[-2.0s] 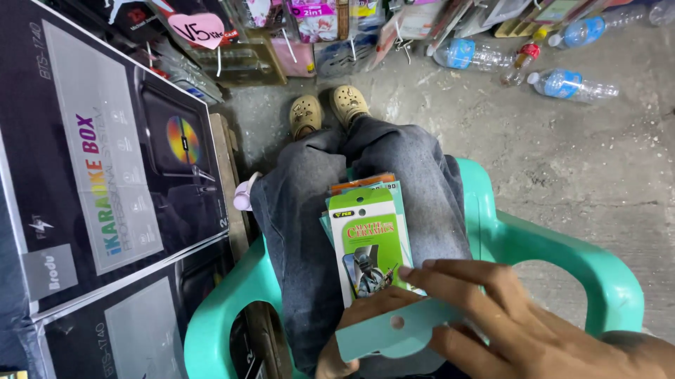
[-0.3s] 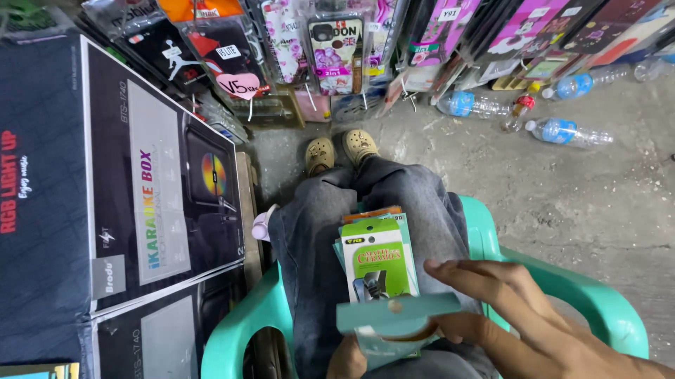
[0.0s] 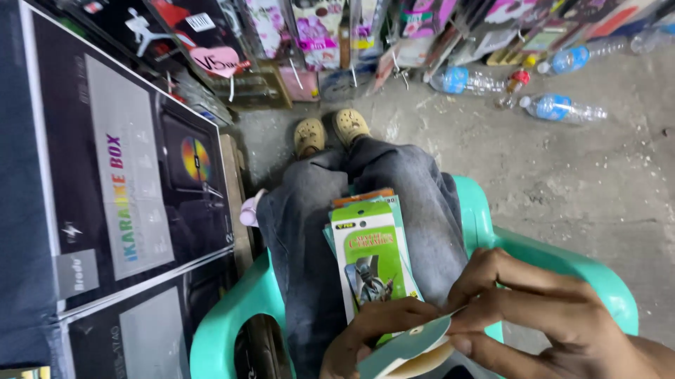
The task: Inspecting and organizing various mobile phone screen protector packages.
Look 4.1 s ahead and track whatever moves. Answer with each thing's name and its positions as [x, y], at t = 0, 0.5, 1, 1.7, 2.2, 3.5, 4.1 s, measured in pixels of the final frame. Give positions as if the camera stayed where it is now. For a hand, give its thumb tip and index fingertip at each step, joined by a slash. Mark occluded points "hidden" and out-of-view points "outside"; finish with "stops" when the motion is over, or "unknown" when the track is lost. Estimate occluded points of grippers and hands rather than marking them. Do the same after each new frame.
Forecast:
teal Matte Ceramic package: [409, 352] [434, 367] [413, 340] [406, 335] [410, 341] [435, 349] [431, 351]
left hand: [361, 358]/[433, 330] [402, 374]/[449, 348] unknown
right hand: [459, 338]/[455, 325] [473, 355]/[447, 360] [462, 366]/[448, 338] [456, 349]/[437, 334] [454, 350]/[437, 338] [469, 366]/[442, 323] [469, 372]/[438, 352]

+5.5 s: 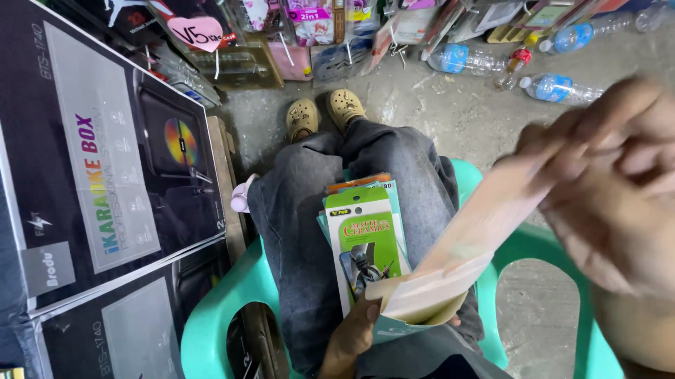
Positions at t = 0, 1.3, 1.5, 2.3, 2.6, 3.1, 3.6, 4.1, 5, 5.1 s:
teal Matte Ceramic package: [413, 311] [379, 282] [378, 284] [376, 286] [376, 286] [376, 286] [382, 291] [408, 290] [379, 263] [376, 228]
pink-backed screen protector: [485, 221] [485, 245] [466, 248] [433, 259] [432, 263] [401, 242] [396, 213] [395, 227] [431, 255] [408, 293]
translucent white sleeve: [430, 290] [358, 209] [352, 210] [354, 212] [354, 212] [354, 212] [361, 204] [362, 192] [386, 178] [355, 208]
left hand: [368, 307]/[436, 277] [331, 269]/[369, 247] [335, 267]/[337, 250] [315, 256]/[313, 232] [303, 239]/[304, 216] [321, 243]/[331, 213] [335, 243]/[319, 209] [357, 243]/[351, 209] [383, 273]/[367, 237] [380, 278]/[356, 229]
right hand: [553, 179]/[577, 174] [500, 156]/[430, 174] [482, 163]/[411, 193] [459, 178]/[384, 177] [439, 208]/[382, 193] [411, 205]/[399, 197] [423, 184]/[410, 176] [404, 189]/[395, 183] [457, 199]/[435, 194] [429, 233]/[406, 234]

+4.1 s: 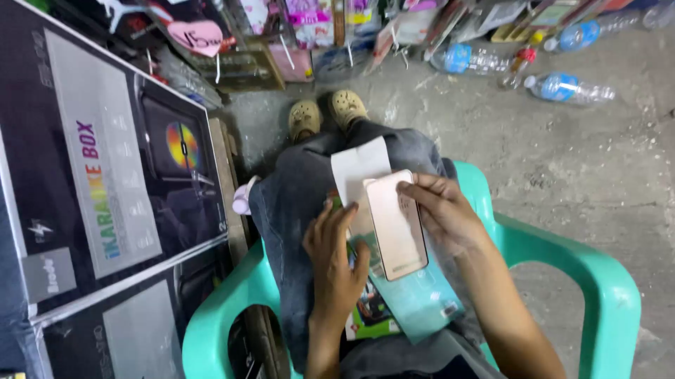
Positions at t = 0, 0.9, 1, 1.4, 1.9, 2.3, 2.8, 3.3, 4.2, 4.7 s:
teal Matte Ceramic package: [409, 290] [378, 264] [388, 242] stops
pink-backed screen protector: [397, 225] [433, 253] [410, 291] [384, 322] [446, 282] [422, 251] [377, 277] [374, 276] [366, 273] [363, 268]
translucent white sleeve: [364, 189] [388, 176] [357, 206] [311, 238] [285, 237] [276, 245] [269, 270] [269, 271] [272, 248] [255, 254]
left hand: [358, 241]/[352, 207] [385, 271]/[369, 235] [382, 276]/[358, 227] [288, 233]/[289, 192] [262, 231]/[263, 216] [254, 235]/[265, 217] [256, 263]/[264, 251] [254, 265]/[271, 259] [300, 243]/[298, 230] [279, 243]/[260, 227]
right hand: [407, 186]/[397, 181] [460, 198]/[437, 192] [432, 232]/[408, 233] [397, 275]/[381, 269] [457, 229]/[457, 222] [443, 237]/[427, 232] [348, 281]/[354, 261] [343, 275]/[354, 257] [356, 261]/[364, 248] [359, 270]/[365, 256]

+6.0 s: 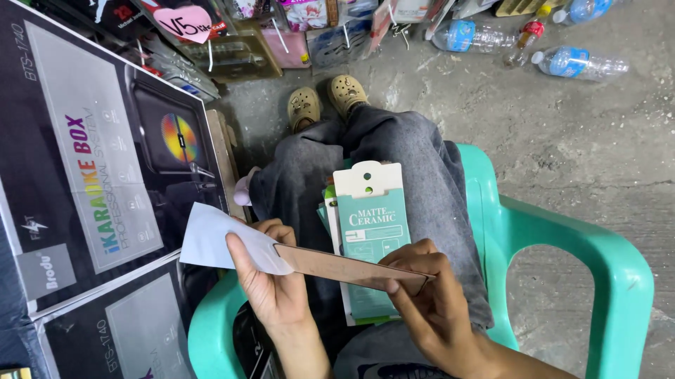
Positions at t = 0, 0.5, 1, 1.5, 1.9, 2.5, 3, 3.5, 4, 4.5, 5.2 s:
teal Matte Ceramic package: [374, 242] [374, 242] [374, 242] [374, 242] [374, 242] [374, 242] [374, 242] [374, 242] [374, 242] [374, 242] [366, 254]
pink-backed screen protector: [353, 271] [355, 265] [354, 262] [350, 263] [367, 242] [343, 218] [335, 195] [345, 183] [314, 220] [367, 193] [378, 182]
translucent white sleeve: [234, 242] [231, 230] [234, 223] [228, 206] [227, 206] [284, 167] [320, 176] [337, 177] [309, 220] [370, 193] [380, 182]
left hand: [226, 242]/[233, 220] [234, 240]/[243, 208] [239, 236]/[245, 203] [257, 234]/[262, 208] [279, 233]/[280, 211] [322, 229]/[326, 214] [345, 233]/[358, 213] [330, 237]/[350, 218] [313, 233]/[336, 187] [290, 241]/[299, 205] [344, 238]/[325, 208]
right hand: [391, 284]/[396, 266] [392, 282]/[399, 260] [390, 280]/[395, 254] [388, 277]/[390, 250] [399, 262]/[410, 234] [393, 261]/[380, 250] [396, 244]/[412, 225] [401, 246]/[399, 226] [375, 263]/[390, 223] [425, 196]/[413, 185] [438, 203]/[423, 185]

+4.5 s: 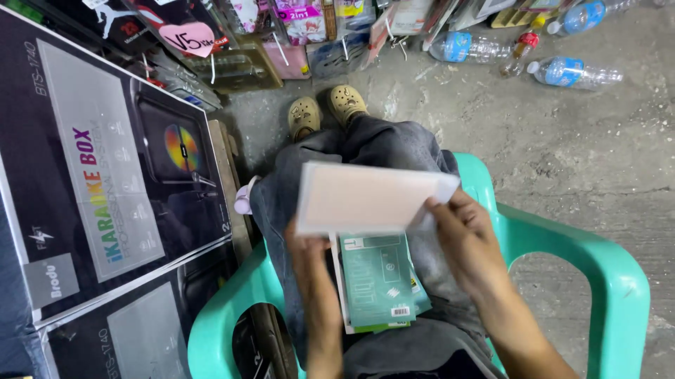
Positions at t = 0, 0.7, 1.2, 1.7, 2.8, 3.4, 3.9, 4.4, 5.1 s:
teal Matte Ceramic package: [374, 258] [372, 260] [369, 288] [387, 300] [372, 280] [381, 284] [381, 299] stops
pink-backed screen protector: [371, 198] [383, 188] [387, 199] [447, 220] hidden hidden hidden hidden hidden
translucent white sleeve: [374, 198] [385, 188] [398, 199] [464, 209] hidden hidden hidden hidden hidden
left hand: [296, 245]/[305, 209] [349, 243]/[331, 213] [305, 281]/[395, 244] [329, 274]/[432, 266] [328, 255]/[395, 244] [334, 250]/[406, 236] [328, 253]/[415, 245] [330, 257]/[414, 242] [327, 267]/[414, 241]
right hand: [429, 202]/[417, 191] [443, 209]/[427, 191] [470, 218]/[470, 209] [554, 166]/[549, 172] [413, 270]/[380, 233] [403, 246]/[387, 218] [406, 287]/[368, 238] [396, 261]/[382, 247] [393, 262]/[392, 253]

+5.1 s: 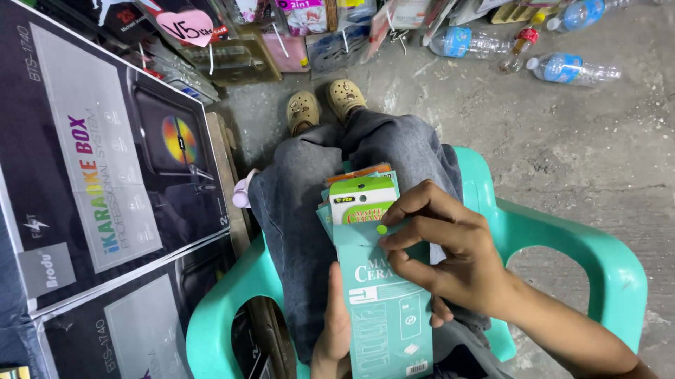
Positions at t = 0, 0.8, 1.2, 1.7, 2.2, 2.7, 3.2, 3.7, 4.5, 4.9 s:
teal Matte Ceramic package: [384, 297] [384, 298] [390, 298] [391, 297] [374, 300] [185, 267] outside outside hidden hidden
green and white Matte Ceramics package: [363, 203] [363, 203] [363, 203] [363, 203] [363, 203] [363, 203] [363, 203] [363, 203] [366, 243] [366, 266]
left hand: [324, 264]/[410, 239] [323, 265]/[408, 245] [330, 269]/[424, 258] [332, 265]/[419, 258] [316, 262]/[402, 244] [175, 321]/[130, 294] outside [160, 342]/[102, 338] [401, 269]/[341, 211] [332, 297]/[347, 226]
right hand: [391, 259]/[391, 250] [393, 256]/[386, 246] [394, 250]/[395, 227] [394, 252]/[392, 229] [378, 259]/[367, 218] [269, 268]/[261, 210] outside [87, 314]/[42, 328] [386, 225]/[384, 184] [369, 267]/[365, 218]

